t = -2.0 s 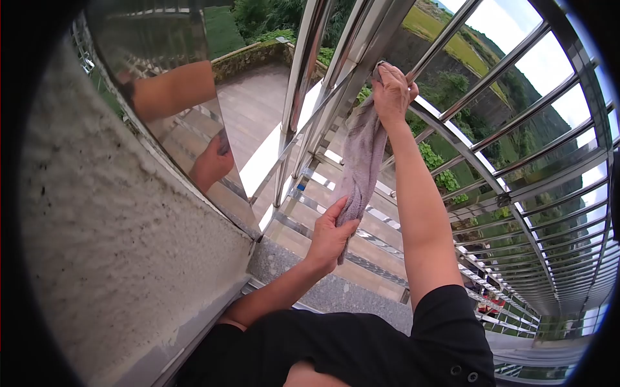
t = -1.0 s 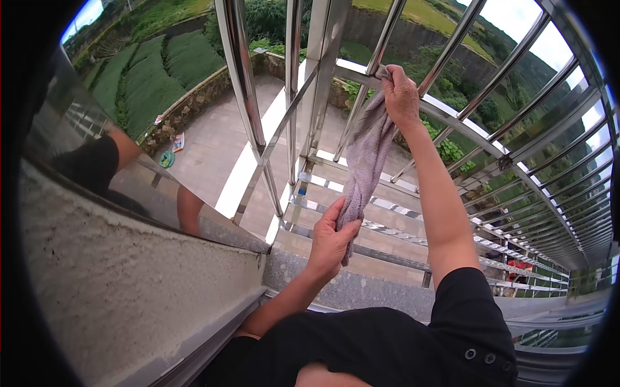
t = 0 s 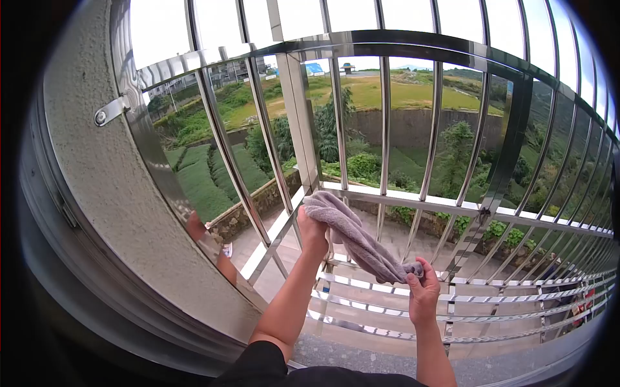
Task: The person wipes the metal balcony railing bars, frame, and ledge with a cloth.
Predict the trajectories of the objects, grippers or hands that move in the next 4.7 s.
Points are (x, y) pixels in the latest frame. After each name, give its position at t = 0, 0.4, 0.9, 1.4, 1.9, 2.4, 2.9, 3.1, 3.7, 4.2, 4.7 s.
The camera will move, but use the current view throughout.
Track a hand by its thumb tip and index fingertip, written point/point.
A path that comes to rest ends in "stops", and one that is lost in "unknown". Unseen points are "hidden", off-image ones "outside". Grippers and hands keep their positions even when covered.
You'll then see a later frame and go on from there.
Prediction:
mauve cleaning cloth: (360, 240) (327, 146) (310, 120) (302, 144) (314, 179) (339, 279) (314, 247) (304, 145) (280, 74) (299, 73) (306, 48)
left hand: (314, 201)/(316, 201) (298, 83)/(283, 84) (282, 52)/(274, 53) (273, 88)/(273, 94) (288, 124)/(279, 130) (323, 257)/(319, 244) (306, 356)/(302, 345) (295, 353)/(296, 345) (296, 341)/(298, 335) (290, 343)/(291, 337) (300, 345)/(302, 340)
right hand: (408, 275)/(416, 257) (403, 296)/(401, 289) (417, 323)/(415, 320) (413, 326)/(410, 323) (389, 326)/(386, 322) (337, 268)/(345, 249) (305, 250)/(318, 213) (286, 144)/(296, 128) (266, 57)/(277, 50) (280, 52)/(286, 41) (280, 23)/(275, 17)

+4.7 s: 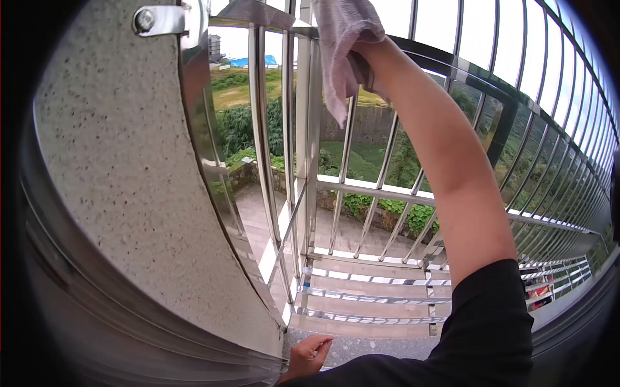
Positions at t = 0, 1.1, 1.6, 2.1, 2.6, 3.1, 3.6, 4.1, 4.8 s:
mauve cleaning cloth: (344, 39) (333, 61) (356, 124) (380, 233) (350, 275) (345, 304) (379, 86) (270, 43) (328, 85)
left hand: (329, 343)/(330, 337) (333, 365)/(332, 360) (336, 367)/(334, 360) (349, 359)/(346, 348) (314, 300)/(314, 289) (306, 290)/(315, 273) (321, 346)/(322, 334) (305, 357)/(308, 349) (317, 378)/(318, 370)
right hand: (327, 7)/outside (345, 25)/(333, 19) (375, 88)/(368, 76) (376, 213)/(370, 195) (360, 266)/(350, 249) (342, 309)/(342, 286) (312, 57)/(333, 16) (252, 9)/(261, 2) (335, 17)/(306, 4)

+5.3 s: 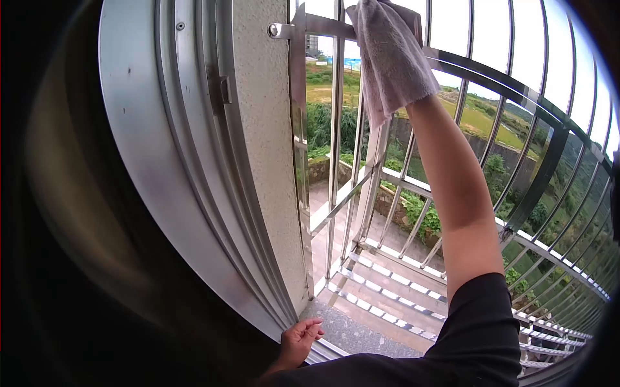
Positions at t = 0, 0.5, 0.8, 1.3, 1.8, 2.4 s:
mauve cleaning cloth: (392, 58) (372, 131) (360, 170) (343, 219) (331, 259) (327, 268)

